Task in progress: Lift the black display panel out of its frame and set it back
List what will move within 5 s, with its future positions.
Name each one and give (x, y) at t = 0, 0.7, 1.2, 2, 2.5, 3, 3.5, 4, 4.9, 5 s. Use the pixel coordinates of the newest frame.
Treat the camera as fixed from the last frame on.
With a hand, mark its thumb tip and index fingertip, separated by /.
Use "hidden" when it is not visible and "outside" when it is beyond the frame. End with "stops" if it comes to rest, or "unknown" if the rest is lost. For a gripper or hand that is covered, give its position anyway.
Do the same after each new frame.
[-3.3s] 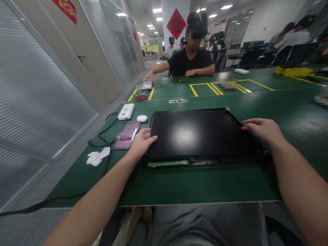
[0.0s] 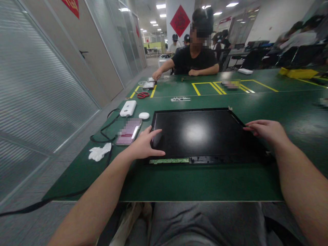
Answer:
black display panel: (199, 131) (199, 131) (199, 131) (200, 130) (200, 130) (199, 129) (198, 127) (198, 126) (201, 123) (202, 122)
left hand: (164, 154)/(160, 131) (162, 157)/(165, 135) (162, 157)/(164, 135) (155, 134)/(154, 125) (153, 136)/(156, 125) (155, 133)/(153, 122) (153, 129)/(149, 120) (156, 128)/(156, 124) (160, 132)/(158, 122) (160, 131)/(157, 122)

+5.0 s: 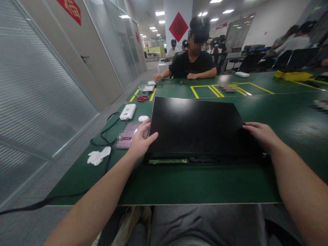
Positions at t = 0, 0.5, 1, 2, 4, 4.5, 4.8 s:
black display panel: (200, 124) (211, 122) (239, 109) (271, 113) (250, 106) (214, 118) (203, 124)
left hand: (159, 134)/(157, 124) (154, 131)/(154, 121) (155, 132)/(156, 127) (150, 142)/(158, 133) (153, 136)/(155, 129) (149, 124)/(151, 123) (152, 131)/(153, 122)
right hand: (242, 127)/(242, 126) (262, 116)/(252, 116) (282, 116)/(267, 113) (304, 118)/(286, 111) (280, 121)/(290, 119) (273, 119)/(269, 107) (261, 122)/(254, 110)

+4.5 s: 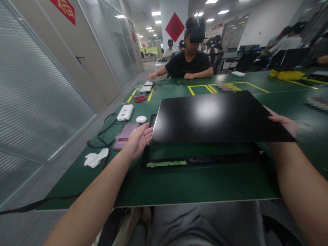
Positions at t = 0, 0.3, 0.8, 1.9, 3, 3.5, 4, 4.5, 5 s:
black display panel: (211, 118) (200, 123) (186, 124) (190, 128) (193, 131) stops
left hand: (147, 125)/(148, 124) (149, 131)/(151, 122) (138, 128)/(140, 117) (147, 131)/(145, 122) (153, 135)/(152, 127) (154, 135)/(152, 127) (157, 137)/(152, 127) (158, 138)/(154, 128) (158, 138)/(155, 129)
right hand: (268, 117)/(264, 106) (257, 120)/(250, 109) (249, 122)/(239, 115) (249, 122)/(247, 119) (244, 123)/(247, 122) (240, 125)/(242, 126) stops

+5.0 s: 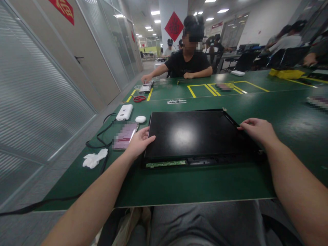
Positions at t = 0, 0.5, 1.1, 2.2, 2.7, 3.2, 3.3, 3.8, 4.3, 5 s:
left hand: (158, 138)/(154, 129) (157, 137)/(154, 128) (157, 137)/(153, 127) (155, 141)/(152, 132) (155, 142)/(153, 134) (155, 142)/(153, 134) (155, 142)/(153, 134) (150, 139)/(151, 129) stops

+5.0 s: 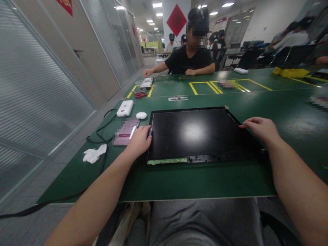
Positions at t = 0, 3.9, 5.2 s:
black display panel: (195, 131) (196, 126) (245, 102)
left hand: (151, 135)/(152, 127) (158, 131)/(155, 123) (154, 133)/(155, 126)
right hand: (244, 125)/(243, 126) (245, 123)/(244, 123) (282, 113)/(285, 108)

